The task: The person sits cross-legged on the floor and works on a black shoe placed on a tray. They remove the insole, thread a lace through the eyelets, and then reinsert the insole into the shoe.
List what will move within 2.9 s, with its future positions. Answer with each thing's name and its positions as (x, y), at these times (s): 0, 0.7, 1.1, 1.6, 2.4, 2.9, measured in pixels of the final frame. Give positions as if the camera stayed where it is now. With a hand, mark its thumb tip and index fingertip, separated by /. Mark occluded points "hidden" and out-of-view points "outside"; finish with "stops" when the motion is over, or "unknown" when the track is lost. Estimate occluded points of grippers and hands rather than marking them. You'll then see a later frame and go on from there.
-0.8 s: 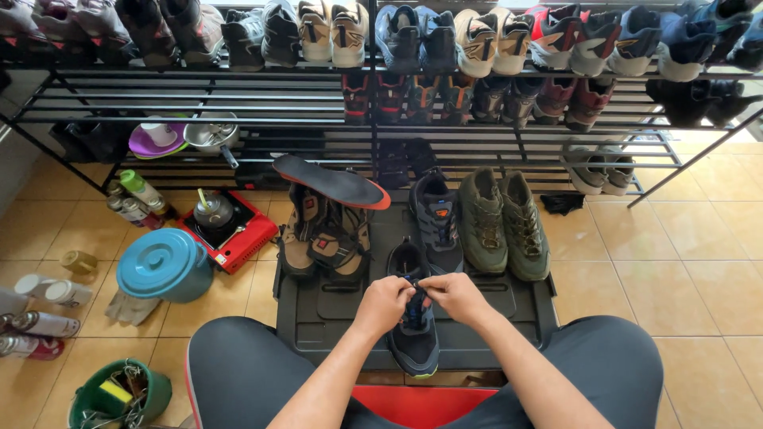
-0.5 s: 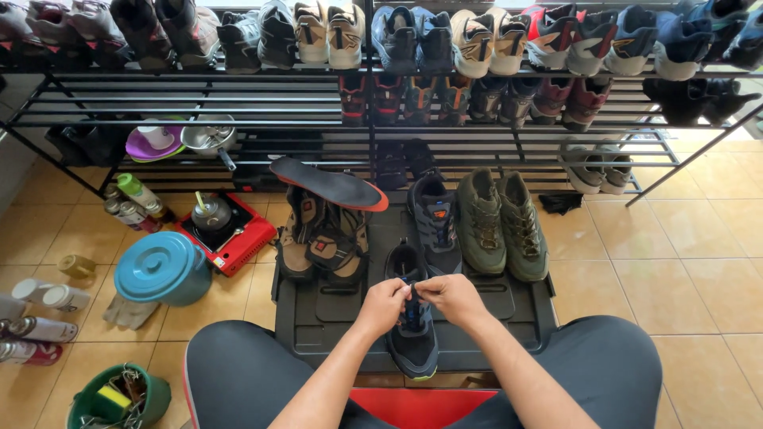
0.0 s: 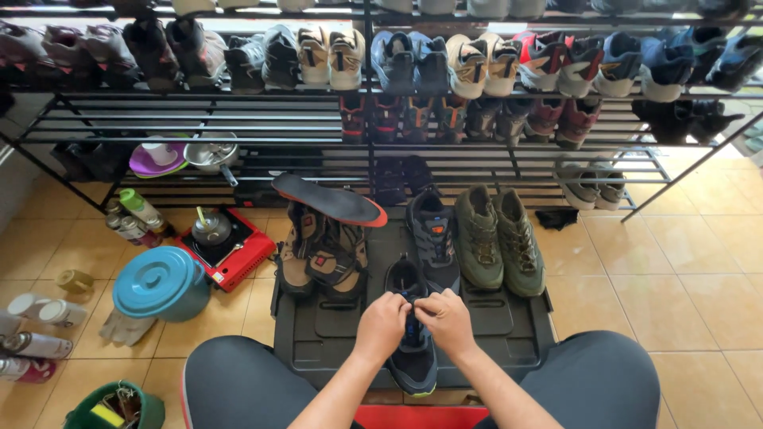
dark shoelace: (412, 309) (411, 300) (419, 287) (425, 287) stops
left hand: (407, 305)/(403, 314) (407, 298)/(405, 305) (412, 284)/(413, 295) (420, 284)/(425, 296) stops
right hand: (417, 306)/(414, 307) (415, 298)/(417, 296) (425, 291)/(420, 290) (430, 285)/(427, 283) (431, 284)/(433, 281) (446, 278)/(435, 276)

